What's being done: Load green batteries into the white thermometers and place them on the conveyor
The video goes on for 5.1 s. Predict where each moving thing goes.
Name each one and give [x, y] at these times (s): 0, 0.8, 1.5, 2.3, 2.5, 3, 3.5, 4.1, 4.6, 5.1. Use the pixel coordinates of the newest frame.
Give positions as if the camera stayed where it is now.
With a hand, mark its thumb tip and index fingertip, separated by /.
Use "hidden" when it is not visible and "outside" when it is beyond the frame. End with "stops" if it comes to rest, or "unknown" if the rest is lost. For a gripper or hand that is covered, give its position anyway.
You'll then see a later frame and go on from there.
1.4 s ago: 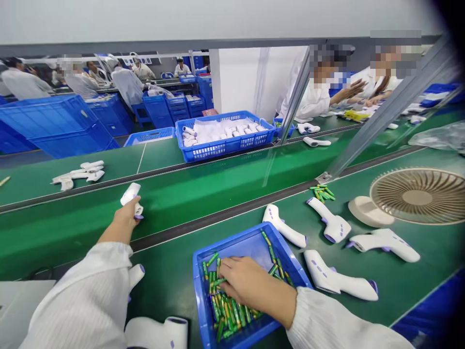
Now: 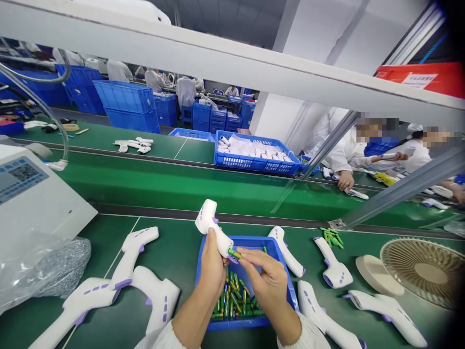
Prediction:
white and purple thermometer: [214, 229] [215, 232] [230, 237] [211, 184] [211, 184] [220, 180] [240, 174] [234, 176] [268, 189] [268, 189]
white and purple thermometer: [133, 250] [133, 250] [133, 250] [133, 250] [133, 250] [133, 250] [133, 250] [133, 250] [136, 243] [214, 220]
green battery: hidden hidden hidden hidden hidden hidden hidden hidden [229, 248] [240, 255]
left hand: [214, 226]/[222, 229] [212, 226]/[222, 230] [227, 231]/[237, 236] [215, 185]/[212, 190] [202, 190]/[201, 188] [224, 187]/[216, 187] [237, 181]/[234, 181] [229, 183]/[222, 187] [140, 249]/[122, 252] [221, 216]/[225, 224]
right hand: [242, 260]/[240, 257] [237, 281]/[238, 285] [240, 287]/[243, 249] [229, 266]/[230, 263] [228, 274]/[226, 267] [232, 274]/[225, 260] [232, 264]/[229, 259] [235, 273]/[231, 266] [235, 253]/[230, 248] [249, 259]/[243, 260]

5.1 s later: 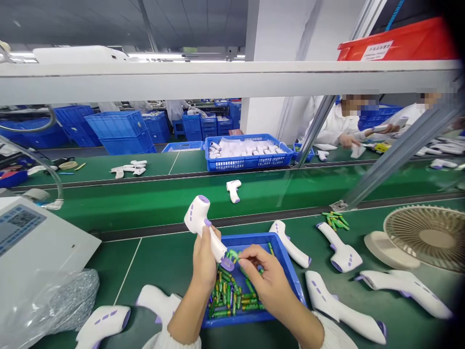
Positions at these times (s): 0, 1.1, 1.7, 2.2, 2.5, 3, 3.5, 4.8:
white and purple thermometer: [205, 229] [208, 235] [213, 236] [207, 233] [212, 228] [201, 200] stops
white and purple thermometer: [158, 303] [158, 303] [158, 303] [158, 303] [158, 303] [158, 303] hidden [207, 245]
green battery: hidden [243, 271] [227, 252] hidden hidden hidden hidden hidden
green battery: hidden hidden hidden hidden hidden [238, 281] [248, 256] hidden
left hand: [209, 224]/[217, 230] [209, 227]/[216, 236] [215, 228]/[225, 235] [219, 229]/[227, 240] [222, 218]/[226, 229] [173, 249]/[188, 241] unknown
right hand: [242, 260]/[239, 263] [246, 273]/[248, 271] [234, 256]/[227, 250] [229, 258]/[223, 255] [235, 249]/[231, 248] [241, 282]/[240, 280] [252, 255]/[249, 249] [244, 267]/[237, 262]

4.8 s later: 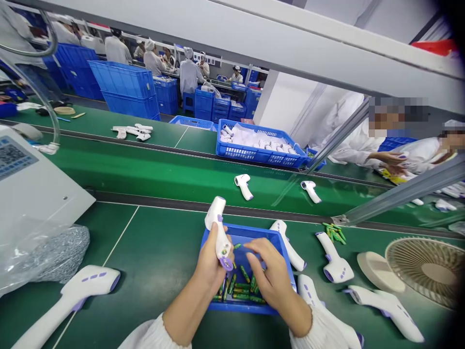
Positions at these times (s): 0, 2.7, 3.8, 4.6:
white and purple thermometer: [219, 231] [290, 186] stops
white and purple thermometer: [80, 291] hidden [229, 231] [226, 232]
right hand: [247, 259]/[240, 252] [249, 254]/[241, 244] [256, 261]/[253, 261] [251, 260]/[246, 255]

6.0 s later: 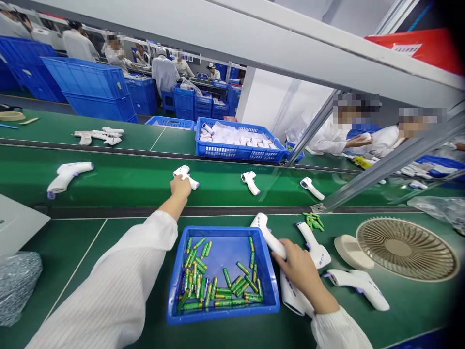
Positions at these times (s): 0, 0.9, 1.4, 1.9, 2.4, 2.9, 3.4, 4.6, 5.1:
white and purple thermometer: [268, 236] [216, 206] [215, 208] [218, 205] [213, 211] [219, 214] [218, 214] [252, 176] [252, 176]
white and purple thermometer: [67, 176] [67, 176] [67, 176] [67, 176] [67, 176] [67, 176] [67, 176] [201, 184] [202, 196]
green battery: hidden hidden hidden hidden hidden hidden hidden [228, 222] [219, 229]
right hand: [277, 251]/[280, 244] [239, 247]/[237, 245] [235, 242]/[242, 247] [231, 241]/[240, 248] [230, 275]/[231, 275] [236, 235]/[229, 231] [230, 234]/[225, 231] [233, 228]/[230, 228] [222, 230]/[225, 236]

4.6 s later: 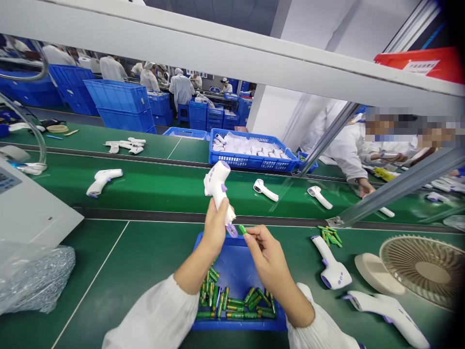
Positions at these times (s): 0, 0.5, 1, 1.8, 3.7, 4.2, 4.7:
white and purple thermometer: [220, 192] [219, 203] [218, 208] [217, 216] [207, 178] [220, 184] [220, 184]
white and purple thermometer: [103, 180] [103, 180] [103, 180] [103, 180] [103, 180] [200, 182] [233, 215]
green battery: [243, 230] [234, 236] [233, 235] hidden hidden hidden hidden
left hand: [225, 197]/[227, 202] [230, 209]/[227, 214] unknown
right hand: [247, 236]/[244, 236] [236, 237]/[239, 243] [232, 242]/[233, 249] [250, 279]/[247, 277] [259, 290]/[250, 287] [248, 263]/[240, 253] [244, 251]/[247, 252]

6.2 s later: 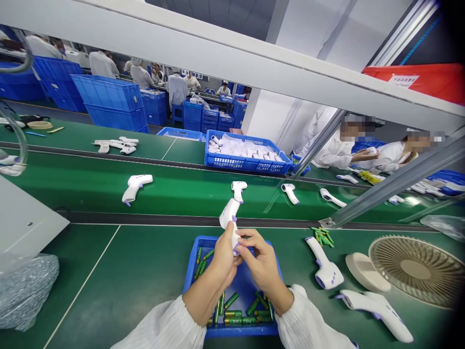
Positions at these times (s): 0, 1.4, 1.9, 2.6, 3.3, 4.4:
white and purple thermometer: [231, 221] [218, 193] stops
white and purple thermometer: [136, 186] [226, 219] [210, 217] [213, 219] [225, 220] hidden
left hand: [231, 220]/[237, 236] [226, 213]/[233, 222] [208, 209]/[220, 217] [213, 209]/[222, 220] [231, 214]/[236, 233] unknown
right hand: [239, 246]/[238, 248] [247, 251]/[237, 242] [225, 279]/[220, 278] [248, 245]/[243, 236] [238, 240]/[233, 234] [316, 253]/[320, 245]

